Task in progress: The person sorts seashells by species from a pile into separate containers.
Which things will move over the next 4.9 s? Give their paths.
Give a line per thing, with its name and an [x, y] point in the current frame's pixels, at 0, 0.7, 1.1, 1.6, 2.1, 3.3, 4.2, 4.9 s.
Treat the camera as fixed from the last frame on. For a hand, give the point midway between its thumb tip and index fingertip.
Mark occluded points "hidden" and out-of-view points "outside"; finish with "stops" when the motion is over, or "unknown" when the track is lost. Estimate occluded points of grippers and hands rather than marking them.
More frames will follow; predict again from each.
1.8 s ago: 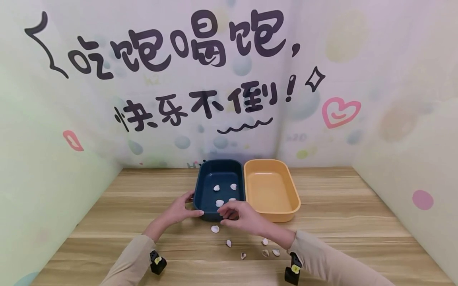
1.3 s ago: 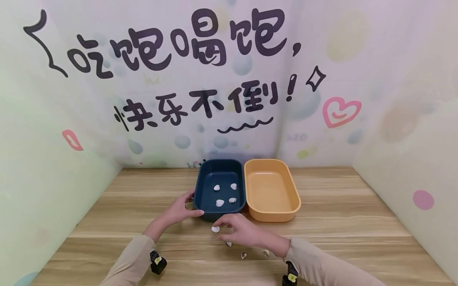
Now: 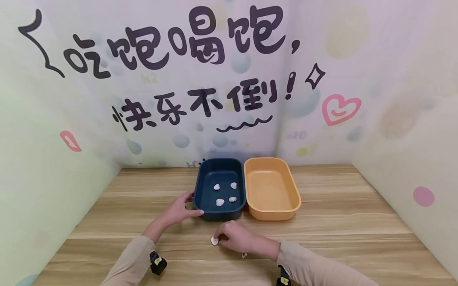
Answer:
white ribbed clam shell: [215, 241] [214, 239] [218, 236] [228, 223] [229, 208] [227, 197] stops
right hand: [215, 240] [214, 240] [218, 238] [228, 224] [229, 210] [228, 183] [245, 193] [258, 209]

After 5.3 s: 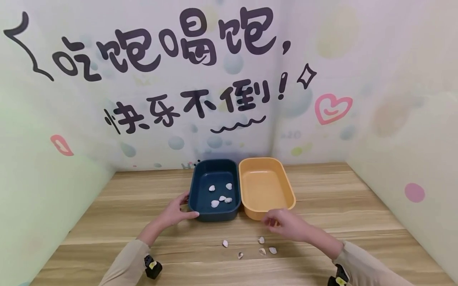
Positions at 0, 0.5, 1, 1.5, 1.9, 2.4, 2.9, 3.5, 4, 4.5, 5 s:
small white and brown conch shell: [273, 250] [273, 250] [274, 250] [276, 249] [274, 240] [270, 217] [275, 200] [271, 183] [262, 187] stops
right hand: [264, 226] [270, 244] [272, 249] [274, 248] [272, 239] [269, 216] [272, 200] [269, 182] [268, 185] [269, 191] [264, 206]

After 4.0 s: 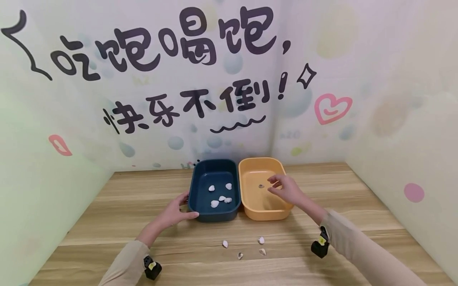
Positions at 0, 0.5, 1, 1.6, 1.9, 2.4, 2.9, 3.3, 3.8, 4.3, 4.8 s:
small white conch shell: [261, 240] [261, 240] [261, 240] [261, 240] [261, 240] [265, 243] [268, 237] [269, 235] [266, 233] [268, 212] [265, 205]
right hand: [268, 185] [269, 191] [264, 206] [258, 238] [258, 243] [263, 243] [265, 238] [266, 235] [263, 234] [265, 214] [262, 206]

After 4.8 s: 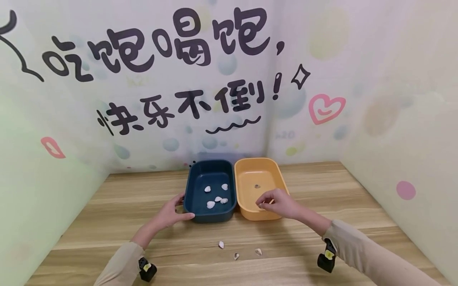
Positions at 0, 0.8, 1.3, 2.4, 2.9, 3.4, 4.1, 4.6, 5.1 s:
small white conch shell: [260, 205] [276, 194] stops
right hand: [258, 206] [269, 180] [270, 182] [264, 192] [261, 205] [253, 226] [254, 251] [257, 253] [257, 253]

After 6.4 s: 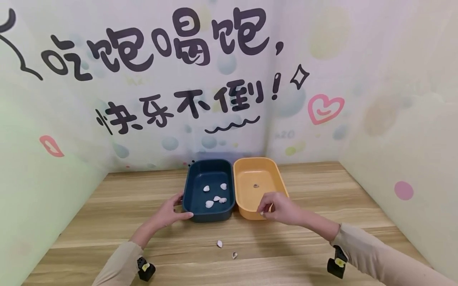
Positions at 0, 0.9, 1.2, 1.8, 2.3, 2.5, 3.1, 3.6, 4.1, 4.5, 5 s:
small beige conch shell: [262, 213] [259, 179] stops
right hand: [259, 214] [267, 183] [263, 189] [253, 200] [241, 221] [239, 227] [235, 252] [234, 258] [233, 256] [233, 252] [235, 250]

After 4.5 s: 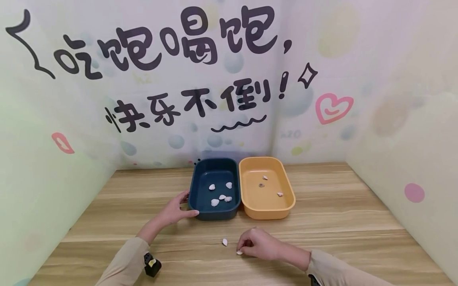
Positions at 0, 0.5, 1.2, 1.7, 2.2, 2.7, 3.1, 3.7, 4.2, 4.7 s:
small brown speckled conch shell: [239, 253] [242, 251] [247, 240] [254, 215] [255, 193] [252, 186] stops
right hand: [238, 251] [241, 249] [246, 239] [252, 214] [255, 192] [262, 187] [262, 189] [252, 194] [244, 200] [230, 218]

